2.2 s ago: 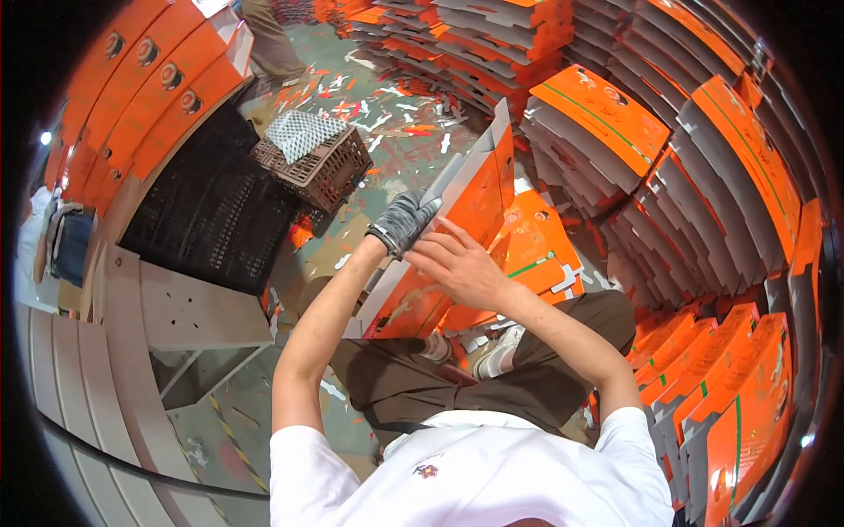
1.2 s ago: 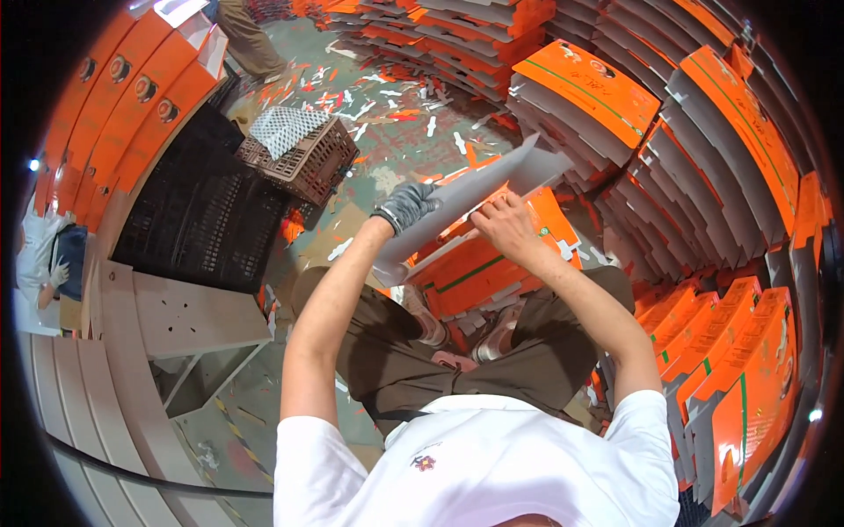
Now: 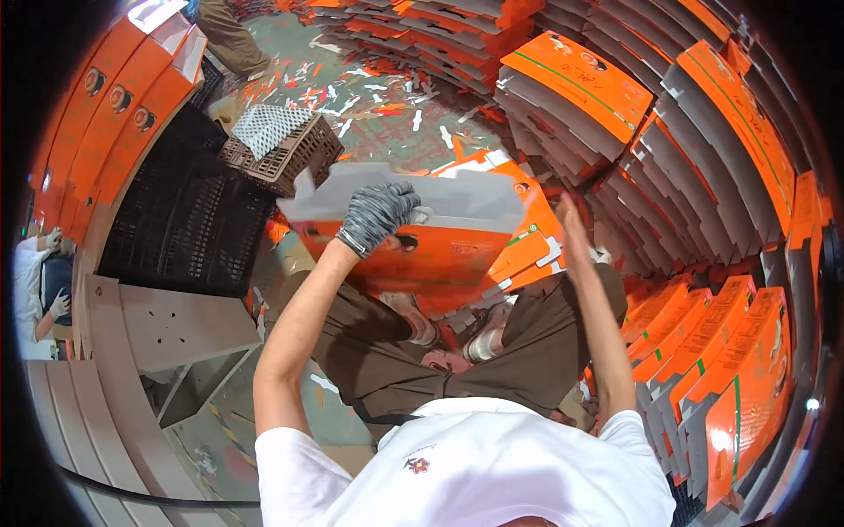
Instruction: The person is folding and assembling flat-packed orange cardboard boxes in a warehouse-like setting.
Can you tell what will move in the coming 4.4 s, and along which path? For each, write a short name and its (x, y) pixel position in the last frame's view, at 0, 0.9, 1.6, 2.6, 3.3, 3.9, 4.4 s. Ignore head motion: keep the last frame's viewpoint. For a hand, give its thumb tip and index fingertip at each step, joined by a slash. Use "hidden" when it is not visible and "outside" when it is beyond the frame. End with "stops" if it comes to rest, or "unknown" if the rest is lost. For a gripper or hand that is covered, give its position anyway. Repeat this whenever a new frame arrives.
orange cardboard box: (415, 237) (426, 225) (461, 230) (451, 227) (446, 229) (464, 261) (469, 267)
left hand: (415, 221)/(410, 207) (455, 205)/(444, 206) (437, 237)/(418, 229) (417, 224)/(414, 205) (331, 210)/(341, 201) (382, 271)/(396, 242) (410, 289)/(402, 253)
right hand: (560, 212)/(551, 194) (510, 212)/(532, 182) (541, 218)/(545, 191) (544, 208)/(540, 174) (538, 206)/(534, 191) (545, 220)/(516, 207) (518, 250)/(492, 218)

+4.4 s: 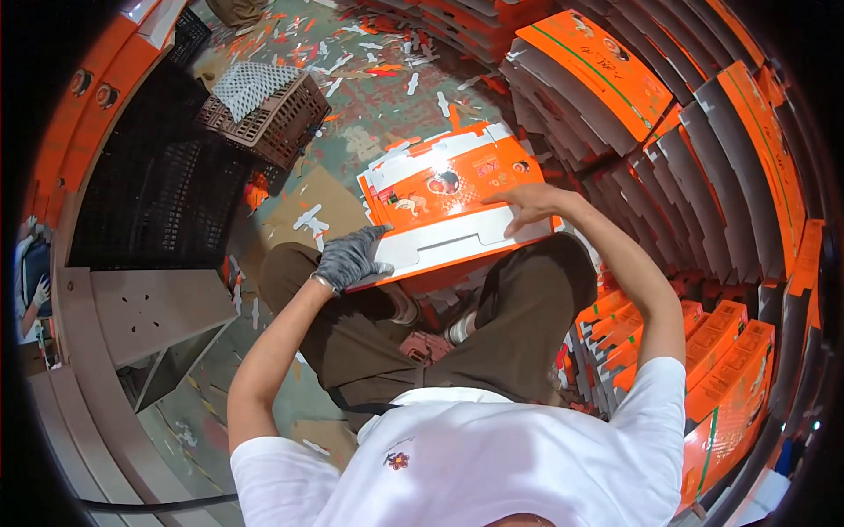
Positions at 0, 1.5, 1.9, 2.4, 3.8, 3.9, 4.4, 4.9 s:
orange cardboard box: (455, 250) (541, 40) (572, 34) (607, 56) stops
orange cardboard box: (451, 191) (451, 191) (451, 191) (459, 197) (471, 209) (441, 218) (449, 201) (453, 192)
left hand: (390, 270)/(384, 229) (378, 211)/(351, 194) (427, 270)/(412, 274) (434, 284)/(420, 282) (421, 281)/(415, 277) (412, 288)/(407, 284) (407, 265)/(386, 261) (363, 169)/(371, 140)
right hand: (510, 237)/(484, 198) (605, 92)/(594, 88) (603, 60)/(598, 54) (536, 205)/(543, 194) (531, 243)/(550, 238) (518, 244)/(539, 237) (539, 213)/(542, 210) (595, 188)/(585, 168)

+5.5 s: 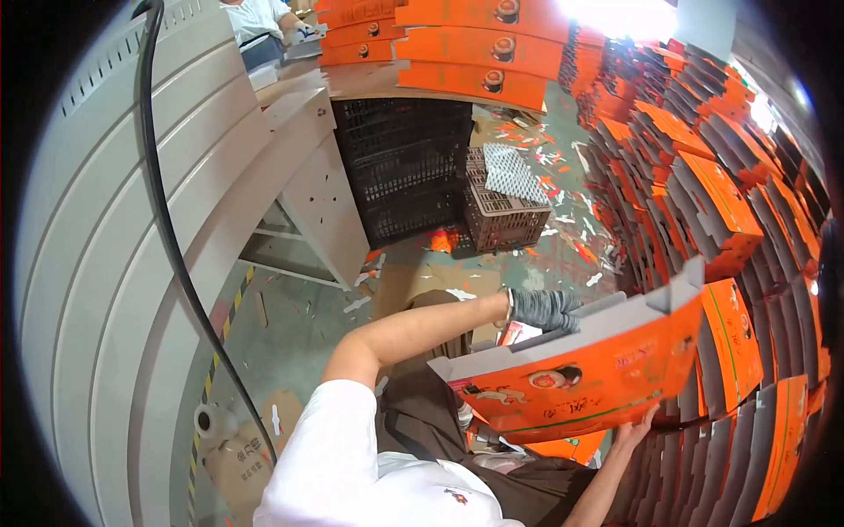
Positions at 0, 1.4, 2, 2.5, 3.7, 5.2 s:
orange cardboard box: (580, 366) (534, 356) (550, 384) (550, 394) (549, 404) (552, 380)
left hand: (580, 329)/(564, 324) (553, 345)/(555, 336) (588, 393)/(582, 390) (584, 407)/(580, 404) (514, 329)/(512, 324) (482, 414)/(511, 406)
right hand: (654, 405)/(652, 394) (624, 415)/(615, 389) (624, 400)/(623, 386) (622, 428)/(650, 418) (615, 438)/(625, 428) (564, 461)/(573, 418)

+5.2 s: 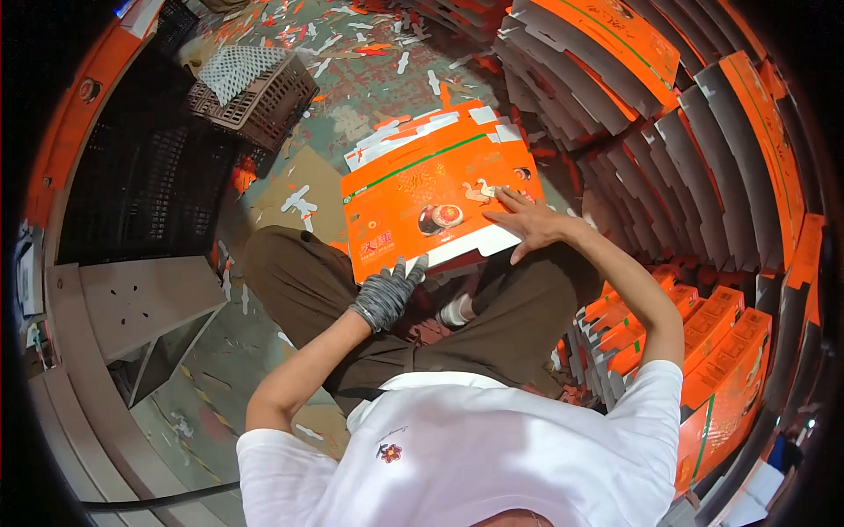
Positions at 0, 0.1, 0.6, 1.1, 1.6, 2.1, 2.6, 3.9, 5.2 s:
orange cardboard box: (438, 195) (444, 195) (446, 205) (453, 222) (445, 222) (445, 213) (428, 223) (609, 20) (617, 11)
left hand: (401, 288)/(419, 258) (393, 270)/(410, 245) (348, 186)/(341, 158) (364, 183)/(370, 160) (372, 220)/(370, 174) (372, 195)/(371, 168) (382, 226)/(418, 207) unknown
right hand: (519, 263)/(492, 213) (525, 237)/(495, 203) (526, 174)/(550, 185) (539, 203)/(516, 183) (517, 229)/(502, 184) (496, 198)/(497, 181) (556, 145)/(550, 122) (597, 18)/(597, 17) (566, 91)/(559, 93)

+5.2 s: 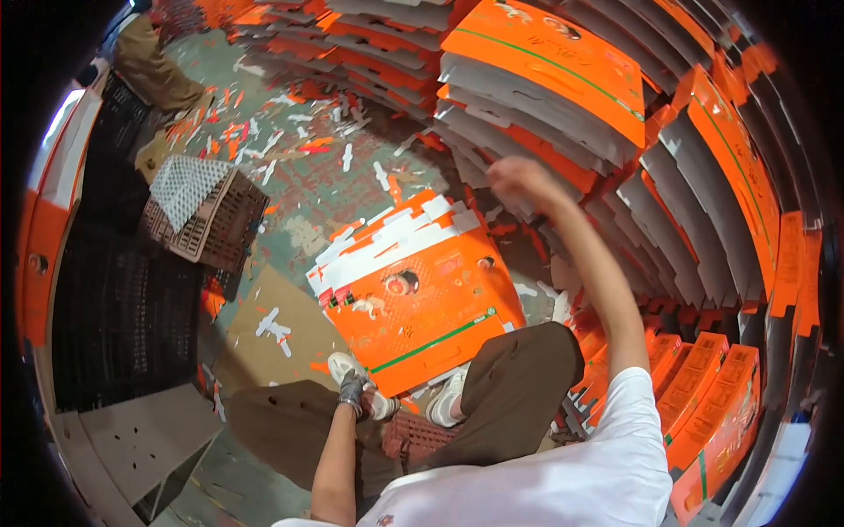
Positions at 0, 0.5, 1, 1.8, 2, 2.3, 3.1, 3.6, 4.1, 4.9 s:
orange cardboard box: (415, 300) (415, 300) (415, 300) (415, 300) (400, 297) (416, 294) (363, 298) (371, 275) (368, 342) (397, 330)
left hand: (364, 374)/(354, 366) (351, 395)/(340, 388) (368, 392)/(353, 381) (391, 361)/(390, 364) (391, 360)/(393, 368) (411, 354)/(401, 356) (278, 399)/(278, 376) (251, 288)/(230, 222) (364, 299)/(356, 277) (367, 314)/(356, 278)
right hand: (502, 172)/(495, 173) (461, 166)/(465, 165) (504, 190)/(508, 194) (487, 244)/(483, 235) (460, 311)/(449, 303) (456, 330)/(452, 324) (535, 276)/(524, 254) (550, 293)/(544, 271) (419, 321)/(391, 295) (477, 299)/(485, 292)

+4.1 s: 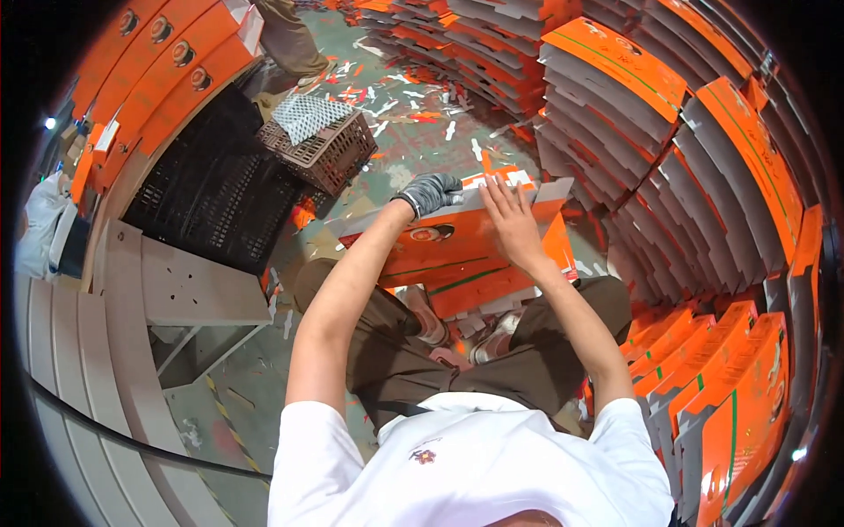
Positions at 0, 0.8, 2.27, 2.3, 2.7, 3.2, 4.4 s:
orange cardboard box: (455, 237) (480, 233) (468, 238) (468, 237) (479, 248) (481, 251) (490, 265)
left hand: (463, 201)/(459, 188) (463, 209)/(459, 188) (495, 239)/(492, 227) (503, 235)/(494, 225) (526, 246)/(513, 243) (441, 250)/(435, 253) (413, 254)/(419, 234)
right hand: (500, 223)/(487, 188) (547, 214)/(554, 209) (584, 224)/(562, 211) (585, 227)/(560, 215) (568, 233)/(570, 222) (563, 248)/(566, 217) (570, 264)/(546, 236)

